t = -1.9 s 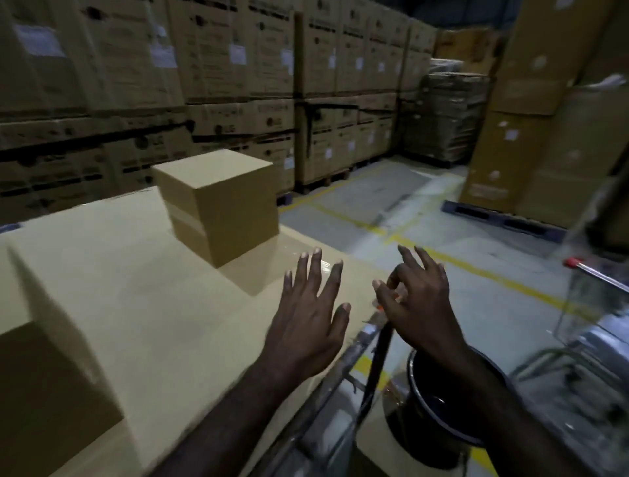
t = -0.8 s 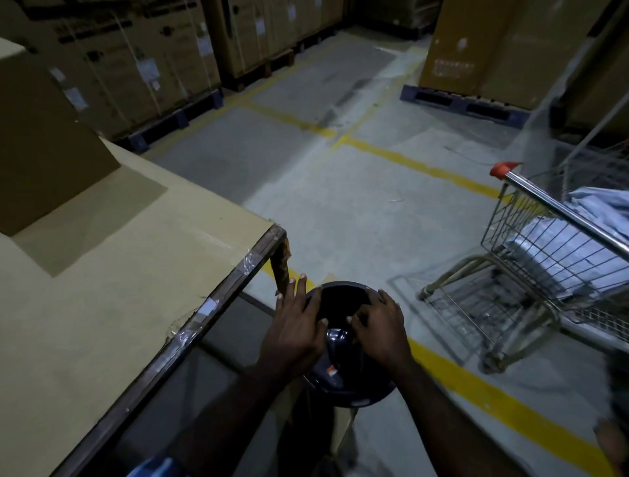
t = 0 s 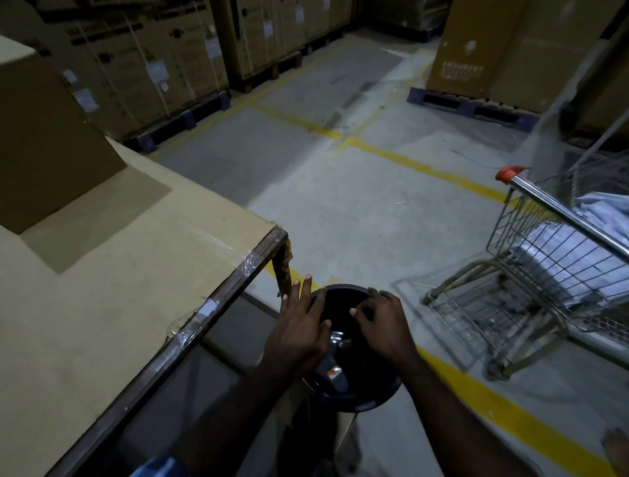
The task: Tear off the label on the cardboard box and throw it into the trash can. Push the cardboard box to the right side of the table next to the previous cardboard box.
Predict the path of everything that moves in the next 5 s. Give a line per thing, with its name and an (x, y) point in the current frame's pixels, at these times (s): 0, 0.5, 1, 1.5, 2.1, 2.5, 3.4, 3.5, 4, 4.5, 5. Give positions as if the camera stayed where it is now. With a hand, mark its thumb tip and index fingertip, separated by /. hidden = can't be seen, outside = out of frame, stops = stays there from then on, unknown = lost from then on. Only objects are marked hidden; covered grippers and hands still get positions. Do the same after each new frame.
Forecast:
left hand: (327, 317)/(323, 281) (246, 274)/(237, 228) unknown
right hand: (352, 311)/(356, 317) (276, 257)/(280, 250) outside unknown

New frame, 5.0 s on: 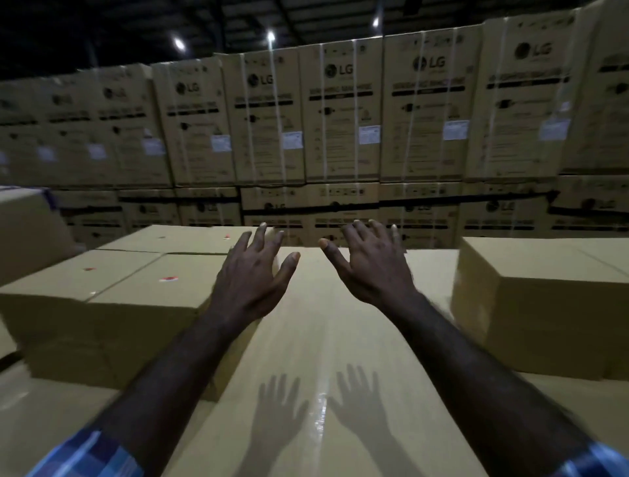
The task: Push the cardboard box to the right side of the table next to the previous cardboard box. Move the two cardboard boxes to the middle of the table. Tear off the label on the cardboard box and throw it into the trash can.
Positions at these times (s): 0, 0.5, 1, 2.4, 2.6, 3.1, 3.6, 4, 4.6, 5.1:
taped cardboard box: (167, 320) (167, 320) (167, 320) (212, 332) (219, 335) (303, 321) (390, 362) (402, 380) (395, 374) (395, 374)
small orange and white label: (169, 279) (169, 279) (169, 279) (166, 280) (174, 277) (272, 263) (387, 301) (396, 321) (392, 321) (390, 323)
left hand: (294, 253)/(280, 227) (146, 263)/(139, 247) (131, 283)/(132, 273) (133, 294)/(144, 284) (149, 289)/(152, 276) (255, 280)/(249, 260) (382, 313)/(358, 292) (387, 340)/(367, 316) (383, 330)/(369, 299) (383, 331)/(370, 302)
right hand: (325, 241)/(342, 231) (182, 256)/(205, 250) (161, 286)/(185, 282) (181, 290)/(193, 282) (191, 283)/(209, 271) (302, 276)/(316, 261) (430, 323)/(439, 311) (442, 350)/(450, 335) (405, 323)/(402, 309) (405, 320)/(394, 310)

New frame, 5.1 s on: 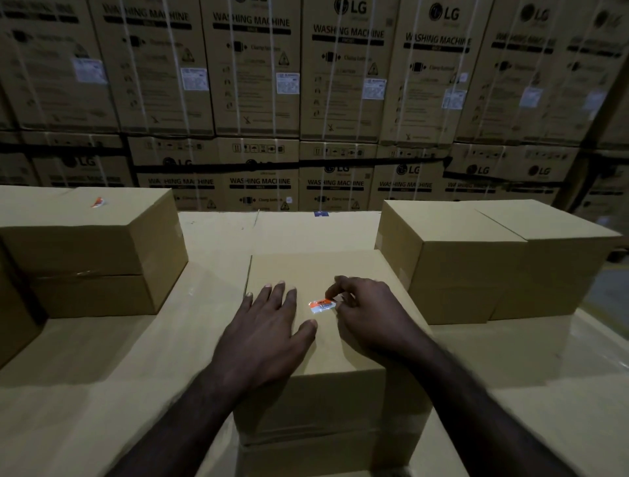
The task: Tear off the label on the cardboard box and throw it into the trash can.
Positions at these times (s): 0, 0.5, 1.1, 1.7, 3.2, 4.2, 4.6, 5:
small orange and white label: (321, 306) (322, 306) (320, 305) (313, 307) (345, 310) (352, 305) (354, 318) (335, 328)
right hand: (338, 301)/(325, 290) (340, 299)/(328, 291) (331, 300)/(320, 283) (313, 303)/(300, 299) (345, 289)/(335, 300) (350, 285)/(344, 297) (349, 293)/(343, 305) (331, 302)/(329, 315)

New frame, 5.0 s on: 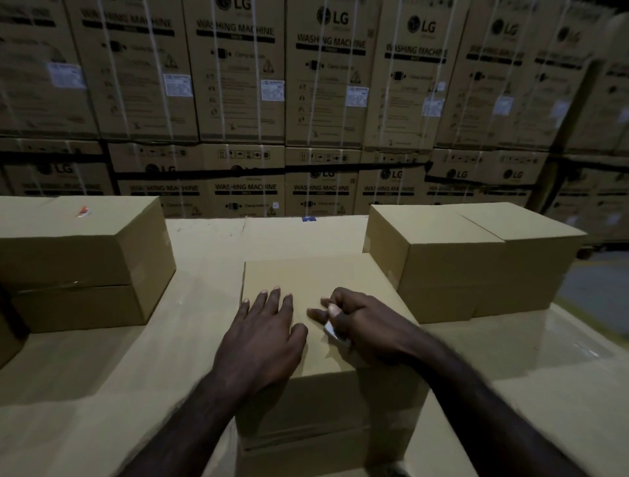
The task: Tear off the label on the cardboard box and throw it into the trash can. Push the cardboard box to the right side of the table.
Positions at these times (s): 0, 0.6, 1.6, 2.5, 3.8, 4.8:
small orange and white label: (332, 329) (477, 323) hidden hidden hidden hidden
left hand: (303, 319)/(292, 286) (362, 315)/(357, 273) outside outside outside (363, 364)/(321, 302)
right hand: (328, 305)/(326, 317) (482, 304)/(480, 312) outside outside outside (403, 342)/(400, 305)

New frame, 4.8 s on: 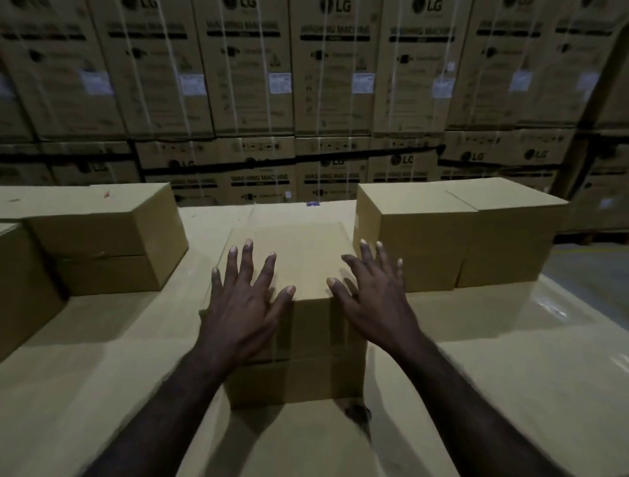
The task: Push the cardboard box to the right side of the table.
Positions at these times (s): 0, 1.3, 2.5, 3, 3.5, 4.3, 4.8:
taped cardboard box: (293, 310) (304, 279) (586, 288) (571, 279) (564, 280) stops
left hand: (292, 288)/(271, 249) (288, 255)/(277, 224) (624, 252)/(581, 222) (621, 256)/(572, 232) (619, 253)/(571, 230) (619, 251)/(572, 229) (580, 229)/(537, 201)
right hand: (333, 278)/(341, 253) (339, 250)/(352, 237) outside outside outside outside (572, 216)/(560, 209)

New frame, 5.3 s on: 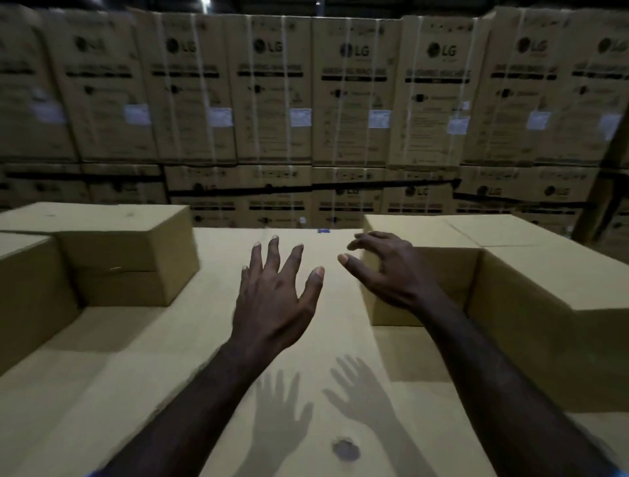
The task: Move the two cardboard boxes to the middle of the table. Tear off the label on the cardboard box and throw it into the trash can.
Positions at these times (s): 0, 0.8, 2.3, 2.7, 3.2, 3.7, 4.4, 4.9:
taped cardboard box: (128, 254) (128, 254) (133, 246) (144, 242) (186, 250) (254, 295) (293, 333) (293, 333)
small orange and white label: (130, 214) (130, 214) (128, 211) (148, 206) (171, 201) (237, 236) (288, 275) (280, 279)
left hand: (318, 268)/(300, 239) (43, 247)/(45, 234) (109, 220)/(103, 219) (117, 208)/(106, 199) (140, 207)/(137, 203) (201, 242)/(196, 237) (248, 297)/(237, 278) (240, 300)/(235, 278)
right hand: (342, 256)/(348, 246) (88, 239)/(108, 238) (136, 223)/(150, 217) (160, 221)/(174, 218) (182, 208)/(200, 195) (256, 248)/(271, 233) (301, 284)/(300, 258) (284, 289)/(289, 270)

